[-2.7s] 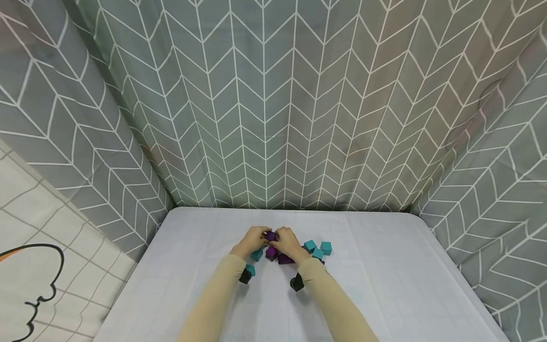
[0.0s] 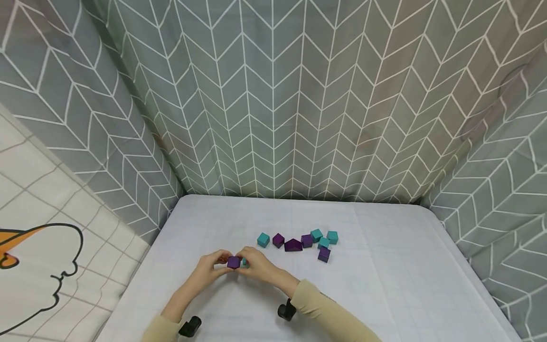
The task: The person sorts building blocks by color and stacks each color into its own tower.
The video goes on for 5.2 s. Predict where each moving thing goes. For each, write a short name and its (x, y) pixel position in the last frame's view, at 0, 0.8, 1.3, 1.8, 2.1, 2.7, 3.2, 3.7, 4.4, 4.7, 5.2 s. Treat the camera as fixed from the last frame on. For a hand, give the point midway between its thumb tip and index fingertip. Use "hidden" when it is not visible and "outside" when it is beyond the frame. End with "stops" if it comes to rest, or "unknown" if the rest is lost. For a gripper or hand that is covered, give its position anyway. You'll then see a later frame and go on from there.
purple cube block: (233, 262) (232, 274) (233, 275) (236, 275) stops
left hand: (231, 266) (230, 279) (231, 280) stops
right hand: (232, 267) (230, 281) (231, 281) (234, 281) (232, 280) (238, 220) (281, 192) (315, 217) (325, 253) (324, 256) (324, 258)

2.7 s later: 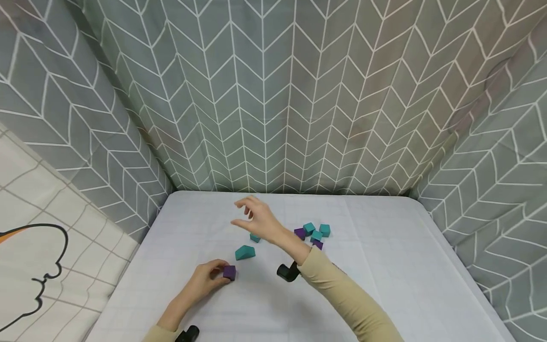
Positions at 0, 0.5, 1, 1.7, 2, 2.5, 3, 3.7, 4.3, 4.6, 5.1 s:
purple cube block: (318, 244) (318, 244) (318, 244) (317, 248) (317, 248) (317, 248) (317, 248) (319, 238) (327, 207) (323, 192) (293, 200)
right hand: (230, 217) (273, 187) (308, 212) (318, 247) (317, 250) (317, 252) (317, 252) (321, 242) (329, 211) (325, 197) (294, 203)

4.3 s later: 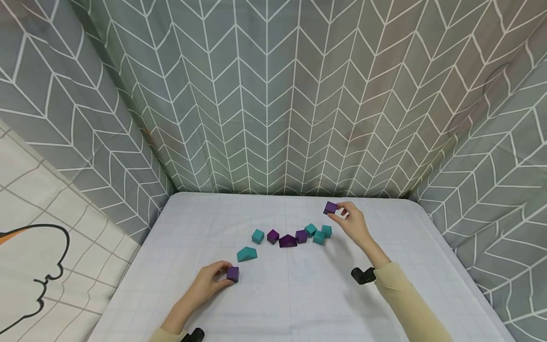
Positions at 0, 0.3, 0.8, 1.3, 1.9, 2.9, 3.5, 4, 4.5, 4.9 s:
purple cube block: (330, 208) (326, 193) (296, 201) (273, 229) (257, 256) (244, 272) stops
right hand: (331, 212) (327, 198) (297, 204) (272, 233) (256, 263) (241, 278) (242, 278) (242, 277) (243, 260) (252, 232)

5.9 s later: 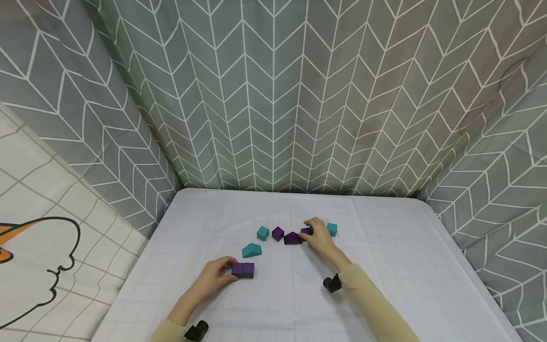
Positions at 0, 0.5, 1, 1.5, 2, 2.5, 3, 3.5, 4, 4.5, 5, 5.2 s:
purple cube block: (306, 232) (307, 235) (307, 239) (308, 239) (308, 239) (311, 223) (302, 202) (274, 217) (251, 239) (239, 262) stops
right hand: (300, 230) (302, 237) (303, 242) (303, 242) (305, 243) (308, 226) (299, 205) (270, 221) (245, 244) (234, 268) stops

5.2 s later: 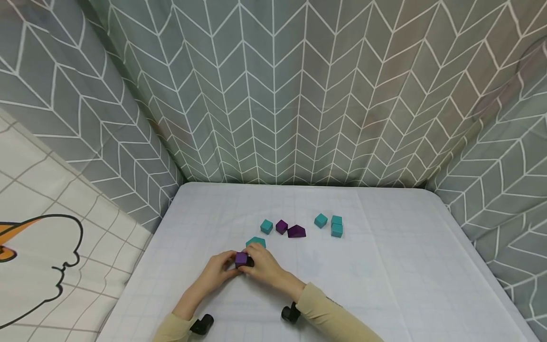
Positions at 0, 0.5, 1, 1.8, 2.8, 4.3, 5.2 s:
right hand: (237, 265) (237, 265) (237, 265) (231, 254) (263, 215) (281, 231) (281, 231)

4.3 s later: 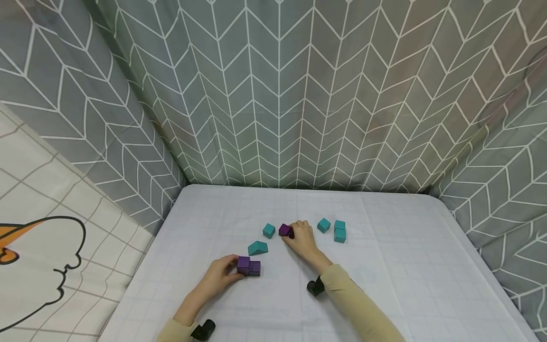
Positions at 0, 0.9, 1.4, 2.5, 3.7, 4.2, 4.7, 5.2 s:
magenta-purple cube block: (284, 230) (284, 230) (285, 229) (291, 191) (260, 247) (255, 263) stops
right hand: (284, 235) (284, 235) (285, 235) (290, 195) (259, 252) (254, 270) stops

